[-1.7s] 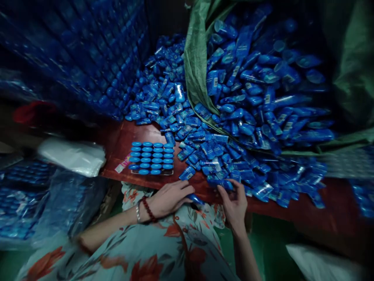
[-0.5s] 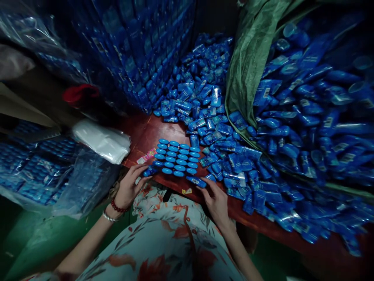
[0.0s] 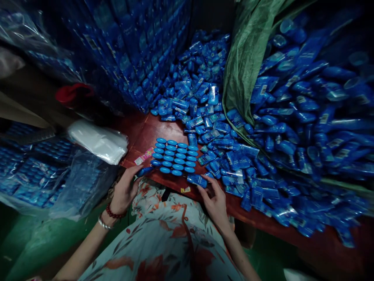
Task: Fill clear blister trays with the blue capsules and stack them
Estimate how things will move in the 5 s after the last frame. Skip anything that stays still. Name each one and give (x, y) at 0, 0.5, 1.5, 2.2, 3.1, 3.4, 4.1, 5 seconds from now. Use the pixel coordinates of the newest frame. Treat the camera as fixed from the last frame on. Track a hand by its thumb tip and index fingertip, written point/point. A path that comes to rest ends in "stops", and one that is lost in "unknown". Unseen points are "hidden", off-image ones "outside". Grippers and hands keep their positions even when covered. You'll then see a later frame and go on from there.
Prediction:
blister tray filled with blue capsules: (175, 157) (175, 157) (175, 157) (174, 155) (118, 88) hidden hidden hidden
blue capsule: (145, 171) (152, 169) (155, 166) hidden hidden hidden hidden hidden
left hand: (142, 178)/(144, 166) (143, 178)/(154, 171) (148, 173)/(161, 170) (167, 157)/(168, 142) unknown
right hand: (200, 186)/(201, 176) (201, 188)/(197, 176) (205, 180)/(204, 176) (189, 180)/(185, 176) unknown

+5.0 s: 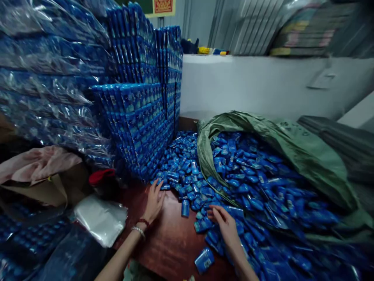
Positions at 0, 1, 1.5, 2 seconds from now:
left hand: (163, 190)/(163, 180) (172, 170)/(171, 162) (161, 204)/(163, 194) (130, 239)/(133, 225)

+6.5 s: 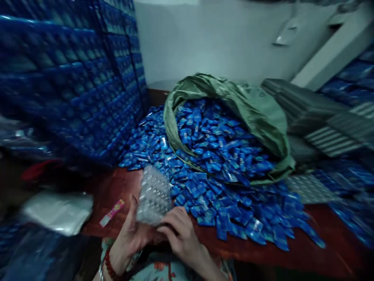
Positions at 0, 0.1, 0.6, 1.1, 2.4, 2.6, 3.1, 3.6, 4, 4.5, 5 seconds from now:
stack of clear blister trays: (154, 197) (140, 199) (125, 195) (112, 200) (112, 201) (112, 201) (108, 203) (111, 202) (109, 199) (102, 205) (104, 205)
clear blister tray: hidden hidden hidden hidden hidden hidden (145, 134) (153, 132) stops
clear blister tray: hidden hidden hidden hidden hidden hidden hidden hidden hidden (119, 155) (116, 180)
right hand: (161, 227)/(160, 229) (147, 225)/(147, 227) (131, 207)/(134, 210) (122, 190)/(127, 197) (109, 207)/(105, 211) (107, 208)/(107, 209) (141, 137)/(137, 136) (125, 178)/(124, 179) (109, 221)/(116, 216) (121, 174)/(119, 176) (108, 218)/(109, 213)

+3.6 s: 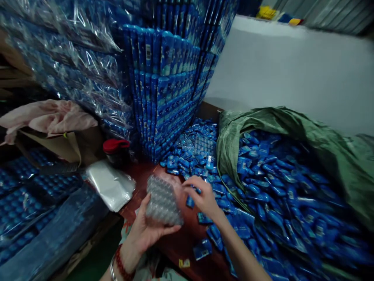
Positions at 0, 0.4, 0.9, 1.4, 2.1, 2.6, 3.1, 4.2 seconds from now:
stack of clear blister trays: (163, 201) (165, 199) (154, 199) (155, 200) (157, 205) (161, 202) (166, 205) (207, 250)
clear blister tray: hidden hidden (178, 158) (162, 181) stops
clear blister tray: hidden hidden hidden hidden (177, 180) (176, 191) (177, 200) (177, 200)
left hand: (153, 195)/(165, 198) (160, 195)/(170, 201) (144, 193)/(157, 195) (150, 196)/(159, 197) (146, 200)/(161, 199) (153, 202)/(163, 198) (161, 210)/(167, 212) (199, 257)/(201, 261)
right hand: (185, 185)/(182, 185) (168, 225)/(169, 220) (178, 178)/(174, 178) (160, 218)/(160, 211) (190, 192)/(184, 191) (187, 201)/(182, 198) (168, 233)/(168, 235) outside/(299, 274)

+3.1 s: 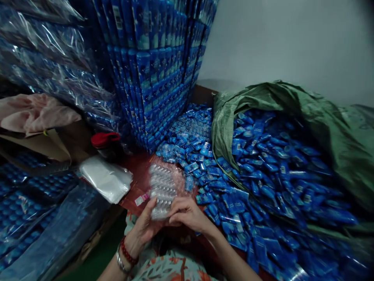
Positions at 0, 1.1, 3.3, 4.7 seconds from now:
stack of clear blister trays: (163, 192) (205, 228) hidden hidden
clear blister tray: (177, 181) (177, 181) (177, 181) (183, 220)
clear blister tray: hidden (256, 200) (227, 205) outside
left hand: (158, 198)/(165, 198) (197, 235)/(200, 237) (143, 189)/(146, 187) (176, 229)/(178, 215)
right hand: (166, 218)/(167, 219) (291, 243)/(287, 238) (249, 227)/(249, 225) (216, 237)/(212, 225)

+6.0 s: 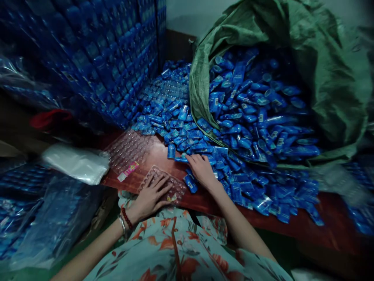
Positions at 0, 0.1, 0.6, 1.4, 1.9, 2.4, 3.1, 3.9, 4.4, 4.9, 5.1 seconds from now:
blue capsule: (182, 160) (184, 163) (179, 165) (171, 168) stops
blue capsule: hidden hidden hidden (196, 155) (167, 168) (160, 164) stops
blue capsule: hidden hidden hidden hidden hidden hidden hidden (176, 141) (166, 141) (151, 170) (154, 170)
blue capsule: hidden hidden hidden hidden hidden hidden hidden hidden hidden (186, 160) (190, 169)
left hand: (169, 200)/(174, 184) (169, 200)/(173, 184) (171, 195)/(172, 182) (172, 191)/(169, 177) (172, 189)/(169, 177) (172, 189)/(169, 176) (161, 169)/(163, 167) (170, 155)/(176, 148) (166, 147)/(167, 139) (152, 174)/(152, 167) (153, 173)/(156, 168)
right hand: (190, 163)/(185, 157) (190, 168)/(185, 160) (174, 178)/(172, 175) (205, 161)/(196, 160) (168, 174)/(165, 166) (158, 167)/(162, 165) (203, 179)/(202, 179) (197, 189)/(197, 189) (201, 188)/(201, 183) (196, 168)/(190, 170) (195, 172)/(191, 165)

